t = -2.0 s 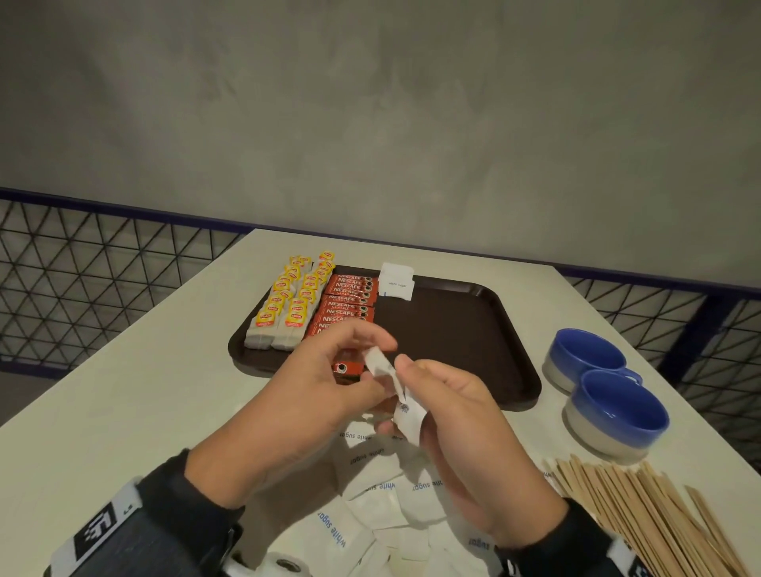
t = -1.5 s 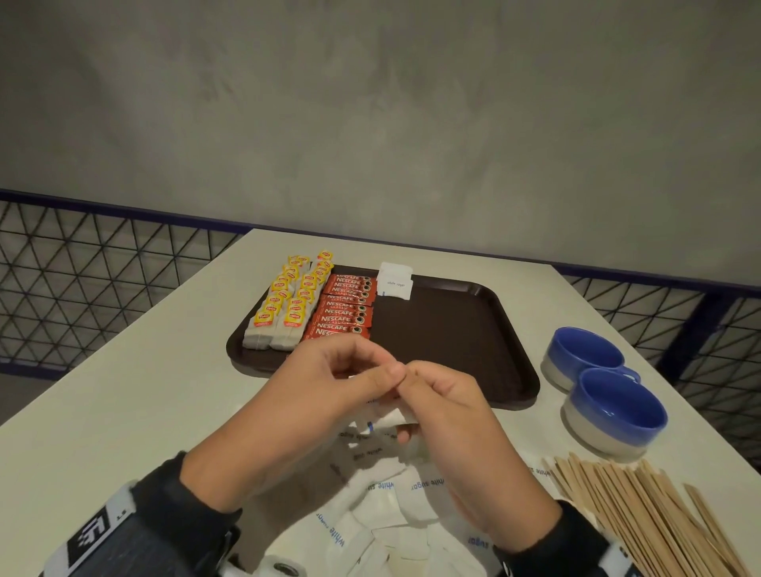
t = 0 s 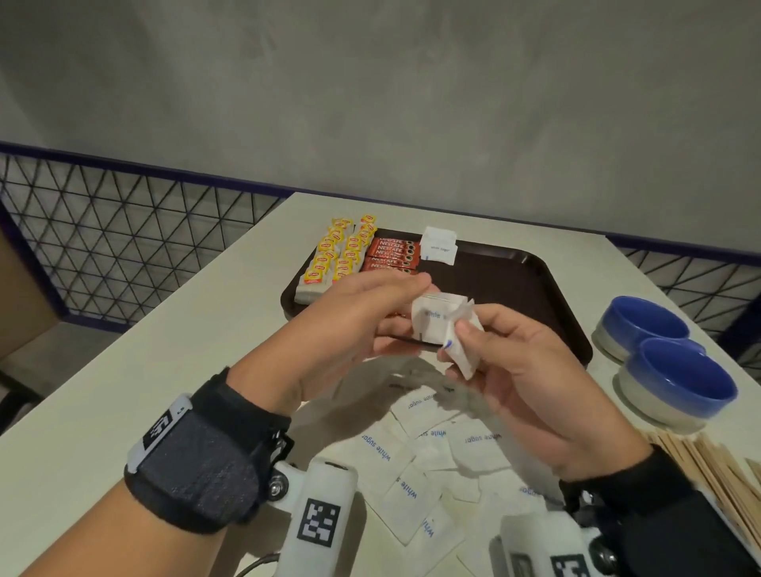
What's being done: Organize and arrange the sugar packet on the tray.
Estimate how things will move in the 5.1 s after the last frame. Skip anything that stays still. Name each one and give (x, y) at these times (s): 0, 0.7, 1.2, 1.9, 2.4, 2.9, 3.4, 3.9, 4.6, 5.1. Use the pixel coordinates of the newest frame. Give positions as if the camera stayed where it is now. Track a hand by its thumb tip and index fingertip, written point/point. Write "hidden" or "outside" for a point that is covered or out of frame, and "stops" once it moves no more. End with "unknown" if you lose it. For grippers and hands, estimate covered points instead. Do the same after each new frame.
small stack of white sugar packets: (447, 327) (456, 340) (462, 329) (457, 300) (457, 301) (447, 231) (438, 255) stops
left hand: (432, 286)/(439, 297) (437, 320)/(461, 316) (445, 353)/(450, 286) (441, 318)/(448, 302) (440, 322)/(448, 305) (417, 296)/(409, 273) (410, 298)/(409, 291) (409, 297)/(410, 290) (407, 301)/(407, 292) (363, 277)/(371, 259)
right hand: (458, 330)/(440, 325) (449, 333)/(441, 327) (470, 313)/(460, 308) (469, 317)/(461, 302) (471, 313)/(464, 297) (450, 231)/(452, 232) (443, 253)/(442, 249) (436, 265)/(450, 246) (442, 268)/(443, 237) (403, 299)/(399, 288)

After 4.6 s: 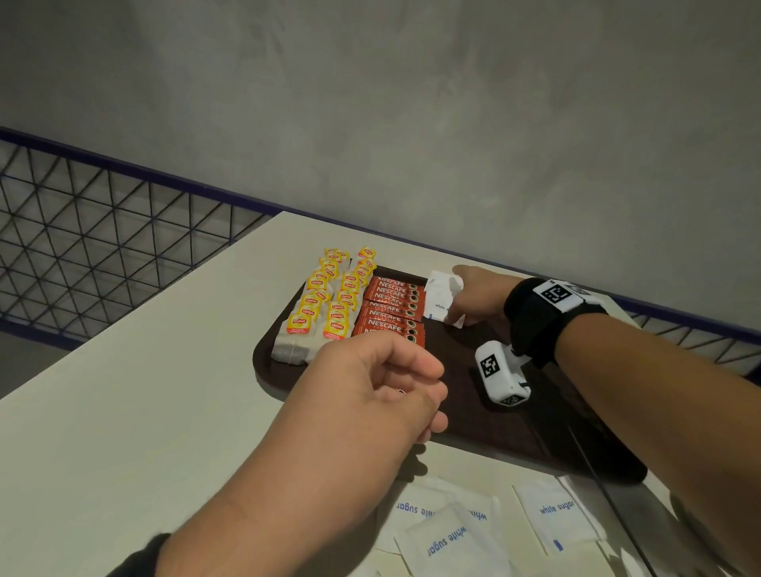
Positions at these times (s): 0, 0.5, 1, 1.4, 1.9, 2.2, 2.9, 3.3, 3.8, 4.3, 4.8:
small stack of white sugar packets: (451, 544) (451, 544) (414, 502) (457, 449) (517, 446) (494, 441) (517, 429) (525, 433) (527, 460) (490, 281) (451, 322)
left hand: (437, 392)/(441, 382) (378, 351)/(396, 332) (417, 353)/(425, 342) (441, 378)/(453, 371) (523, 392)/(530, 462) (505, 444)/(511, 409) (472, 402)/(493, 416) (517, 448)/(511, 435) (490, 452)/(517, 459) (461, 394)/(464, 372) (459, 412)/(475, 400)
right hand: (450, 322)/(452, 285) (422, 376)/(416, 360) (418, 545)/(421, 482) (458, 472)/(477, 452) (508, 475)/(521, 453) (557, 455)/(553, 396) (553, 432)/(545, 424) (549, 436)/(544, 429) (575, 430)/(542, 415) (492, 288)/(498, 279) (452, 322)/(458, 313)

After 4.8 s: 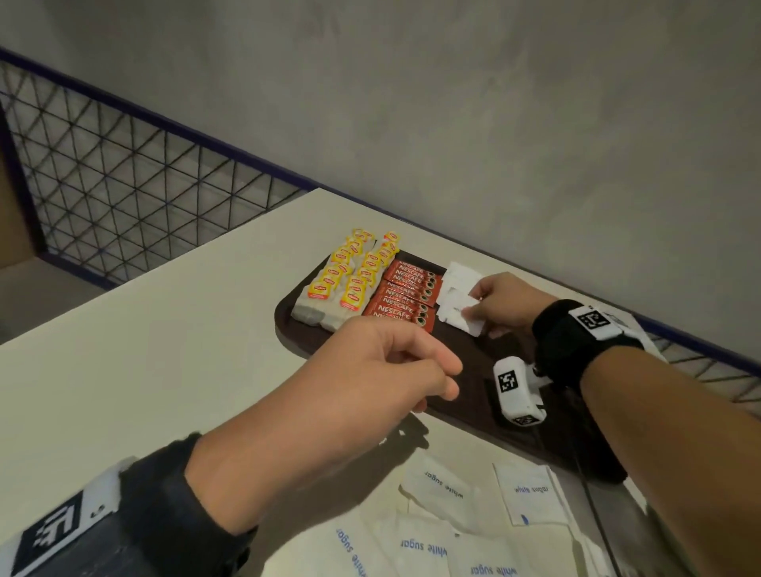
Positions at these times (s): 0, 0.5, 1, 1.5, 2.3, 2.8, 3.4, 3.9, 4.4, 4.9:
small stack of white sugar packets: hidden hidden hidden hidden (335, 555) (447, 473) (516, 436) (541, 416) (510, 414) (509, 433)
left hand: (450, 379)/(465, 371) (444, 384)/(462, 374) (425, 357)/(442, 351) (316, 246)/(319, 244) (317, 257)/(315, 251) (409, 301)/(403, 313) (480, 410)/(482, 411) (463, 419)/(470, 396) (468, 415)/(495, 394) (472, 418)/(474, 395)
right hand: (463, 312)/(470, 305) (458, 316)/(470, 285) (457, 305)/(476, 279) (282, 442)/(319, 417) outside (416, 480)/(445, 464) (491, 447)/(504, 397) (544, 443)/(545, 397) (517, 431)/(511, 394) (496, 450)/(501, 421)

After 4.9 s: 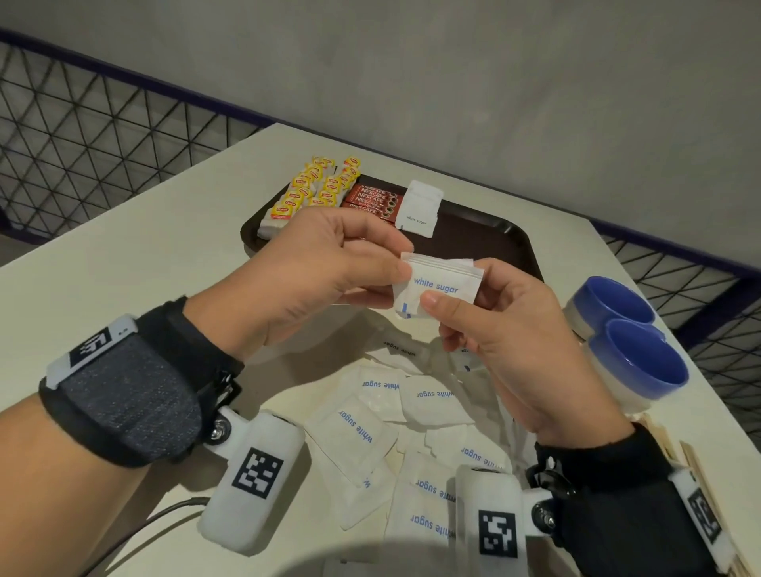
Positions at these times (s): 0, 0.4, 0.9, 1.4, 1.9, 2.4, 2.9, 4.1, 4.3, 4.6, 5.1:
small stack of white sugar packets: (438, 287) (440, 284) (425, 280) (435, 235) (420, 228) stops
small stack of white sugar packets: hidden hidden hidden hidden hidden hidden hidden (461, 433) (465, 326) (441, 282) (419, 252)
left hand: (407, 279)/(406, 260) (419, 292)/(423, 280) (406, 290)/(414, 263) (386, 265)/(390, 247) (379, 244)/(382, 232) (375, 244)/(380, 234) (366, 235)/(369, 223) (373, 233)/(375, 224) (407, 256)/(407, 250) (447, 322)/(458, 263) (406, 249)/(426, 243)
right hand: (427, 300)/(434, 282) (442, 287)/(439, 275) (434, 280)/(434, 274) (438, 239)/(441, 234) (423, 226)/(423, 217) (411, 238)/(420, 204) (398, 221)/(421, 219) (430, 398)/(405, 343) (450, 306)/(441, 266) (446, 263)/(441, 251) (444, 268)/(444, 239)

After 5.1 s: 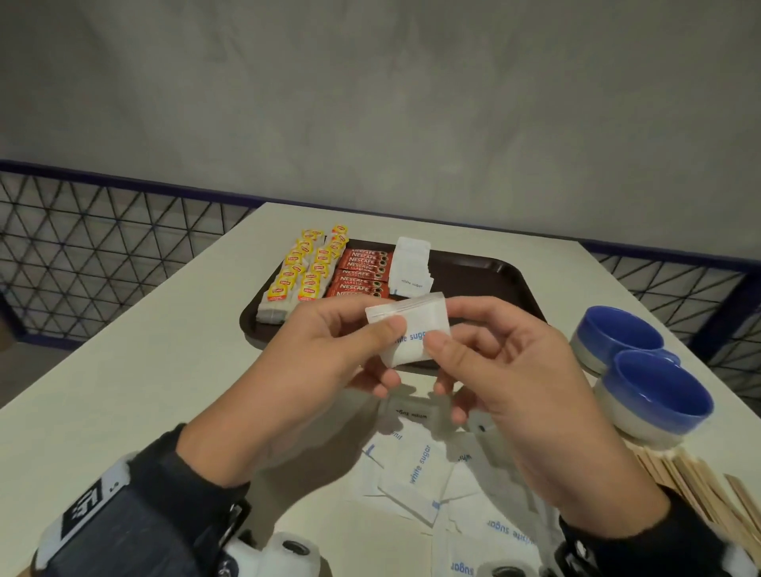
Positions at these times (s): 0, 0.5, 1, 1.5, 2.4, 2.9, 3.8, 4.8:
small stack of white sugar packets: (408, 328) (433, 323) (451, 325) (404, 344) (429, 327) (425, 337) (415, 302) (407, 294)
left hand: (396, 326)/(414, 316) (400, 325)/(410, 319) (400, 335)/(411, 294) (410, 346)/(425, 342) (406, 330)/(420, 330) (401, 348)/(416, 327) (338, 281)/(335, 272) (341, 285)/(338, 280)
right hand: (433, 345)/(430, 313) (467, 327)/(461, 320) (502, 321)/(494, 317) (416, 367)/(407, 343) (435, 343)/(442, 311) (436, 348)/(433, 325) (420, 308)/(427, 291) (411, 304)/(420, 280)

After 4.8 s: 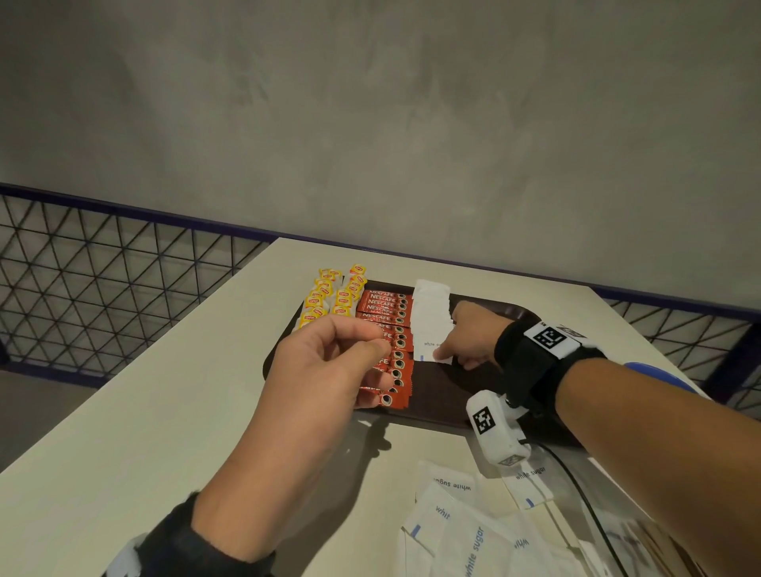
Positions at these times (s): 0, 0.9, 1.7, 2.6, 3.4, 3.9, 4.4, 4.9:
small stack of white sugar packets: (473, 547) (473, 547) (447, 512) (493, 418) (499, 425) (503, 430) (495, 410) (520, 351)
white sugar packet: hidden hidden hidden hidden hidden hidden (471, 454) (414, 377)
left hand: (387, 344)/(385, 339) (387, 347)/(388, 341) (399, 351)/(400, 345) (463, 379)/(470, 394) (458, 419)/(492, 417) (481, 452)/(483, 413) (462, 409)/(476, 410) (406, 379)/(412, 356)
right hand: (438, 354)/(445, 327) (438, 338)/(453, 337) (443, 575)/(456, 507) (491, 402)/(495, 417) (500, 402)/(497, 418) (499, 400)/(493, 411) (498, 407)/(486, 410) (523, 368)/(523, 362)

